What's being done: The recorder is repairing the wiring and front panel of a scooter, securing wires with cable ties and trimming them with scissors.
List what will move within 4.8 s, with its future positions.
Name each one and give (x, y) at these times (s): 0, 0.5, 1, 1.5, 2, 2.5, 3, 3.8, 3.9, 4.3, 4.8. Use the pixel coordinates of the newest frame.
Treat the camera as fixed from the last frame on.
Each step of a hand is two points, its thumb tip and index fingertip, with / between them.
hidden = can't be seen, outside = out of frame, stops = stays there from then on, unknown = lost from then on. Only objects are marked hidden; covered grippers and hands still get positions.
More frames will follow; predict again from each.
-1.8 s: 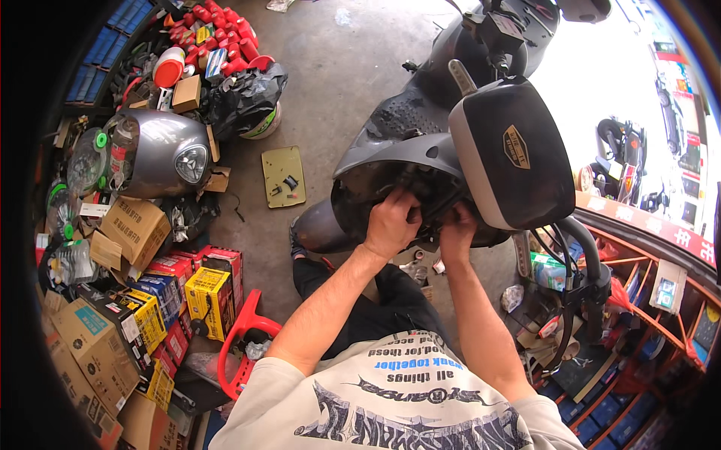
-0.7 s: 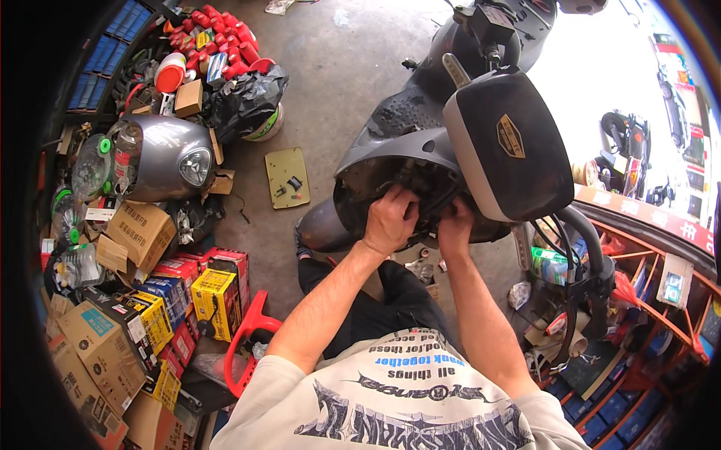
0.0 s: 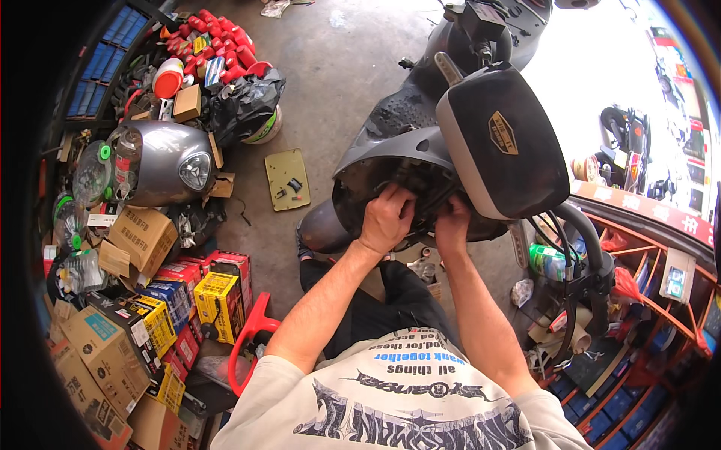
black scooter wiring bundle: (426, 204) (425, 204) (424, 204) (426, 204) (425, 201) (423, 204) (418, 214) (398, 217) (397, 214) (386, 214) (386, 207)
left hand: (408, 204)/(412, 198) (409, 199)/(412, 194) (408, 198)/(410, 191) (409, 196)/(411, 191) (407, 197)/(408, 189) (401, 195)/(403, 191) (372, 214)/(372, 211) (366, 223)/(366, 219) (368, 225)/(368, 220) (374, 227)/(374, 221) (393, 204)/(383, 193)
right hand: (439, 205)/(433, 195) (437, 208)/(432, 202) (434, 208)/(429, 194) (434, 205)/(429, 194) (434, 206)/(431, 192) (435, 206)/(433, 192) (432, 226)/(433, 215) (401, 222)/(400, 221) (398, 218)/(396, 217) (393, 214)/(389, 210) (392, 218)/(389, 212)

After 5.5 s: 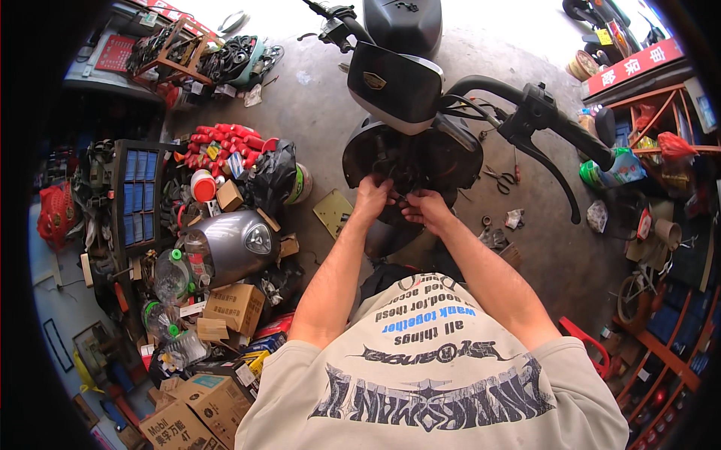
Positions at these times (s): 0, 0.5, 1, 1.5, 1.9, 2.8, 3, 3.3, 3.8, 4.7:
black scooter wiring bundle: (398, 190) (397, 189) (398, 188) (401, 192) (399, 187) (407, 177) (409, 176) (411, 173) (411, 171) (403, 172)
left hand: (392, 179)/(392, 180) (393, 180)/(391, 180) (393, 181)/(392, 182) (401, 197)/(397, 198) (396, 182)/(391, 184) (401, 184)/(393, 179) (404, 177)/(390, 176) (411, 178)/(392, 180) (409, 179)/(391, 180) (394, 176)/(383, 171)
right hand: (408, 195)/(406, 197) (407, 194)/(405, 196) (400, 196)/(399, 197) (399, 201)/(396, 205) (398, 206)/(398, 209) (422, 168)/(423, 164) (416, 169)/(423, 168) (418, 170)/(427, 166) (418, 167)/(421, 160) (409, 166)/(412, 168)

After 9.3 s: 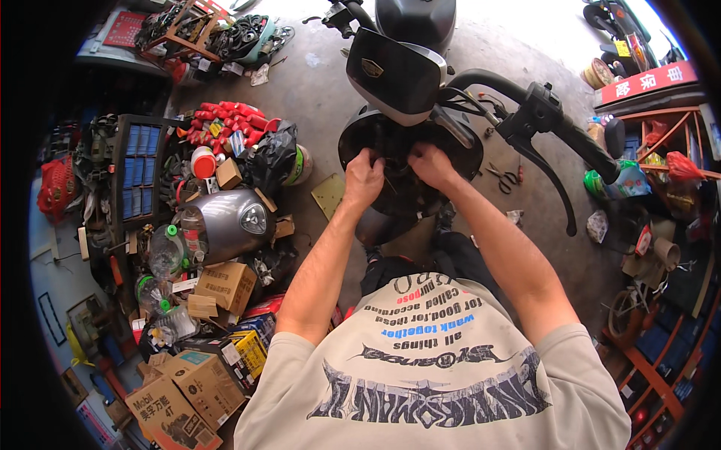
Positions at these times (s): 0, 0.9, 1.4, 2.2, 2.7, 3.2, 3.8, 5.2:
right hand: (410, 157)/(412, 155) (412, 174)/(406, 164) (406, 181)/(399, 163) (416, 174)/(413, 163) (404, 174)/(411, 154) (410, 160)/(414, 153) (411, 152)/(414, 150) (410, 152)/(405, 153)

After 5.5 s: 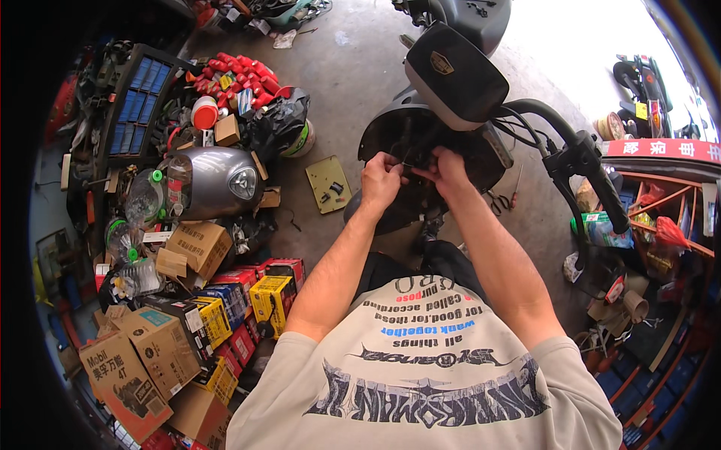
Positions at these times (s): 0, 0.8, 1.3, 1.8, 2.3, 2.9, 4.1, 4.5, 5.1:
thin cable tie: (404, 165) (409, 164) (413, 161) (416, 163) (418, 167) (423, 167) (419, 167) hidden hidden
left hand: (398, 166)/(397, 164) (400, 174)/(398, 171) (408, 166)/(404, 163) (413, 171)/(416, 166) (414, 172)/(419, 165) (414, 176)/(416, 171) (412, 175)/(412, 174) (403, 172)/(400, 169) (407, 165)/(397, 159)
right hand: (435, 152)/(429, 152) (423, 175)/(420, 170) (425, 164)/(427, 163) (426, 165)/(424, 160) (427, 165)/(429, 161) (437, 167)/(442, 160) (430, 170)/(434, 166) (405, 188)/(403, 186) (389, 176)/(387, 175)

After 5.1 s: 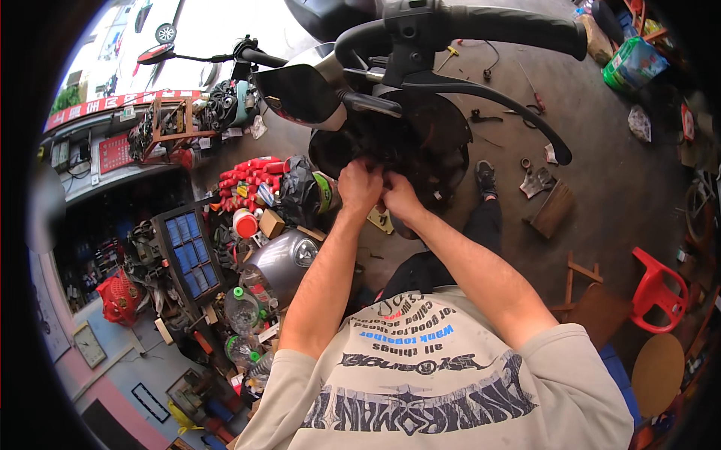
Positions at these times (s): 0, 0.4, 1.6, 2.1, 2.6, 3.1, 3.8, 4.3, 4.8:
black scooter wiring bundle: (383, 174) (379, 174) (380, 152) (380, 152) (381, 148) (388, 153) (381, 158) (381, 152) (377, 160)
left hand: (380, 167)/(371, 166) (376, 165)/(367, 162) (374, 148)/(366, 145) (375, 153)/(369, 149) (378, 150)/(374, 146) (382, 152)/(375, 144) (375, 160)/(361, 148) (376, 162)/(373, 150) (378, 167)/(372, 159)
right hand: (376, 186)/(374, 186) (371, 196)/(370, 195) (388, 160)/(390, 155) (391, 156)/(394, 153) (397, 157)/(393, 148) (393, 153)/(395, 149) (392, 156)/(392, 155) (386, 154)/(387, 150) (366, 148)/(367, 137)

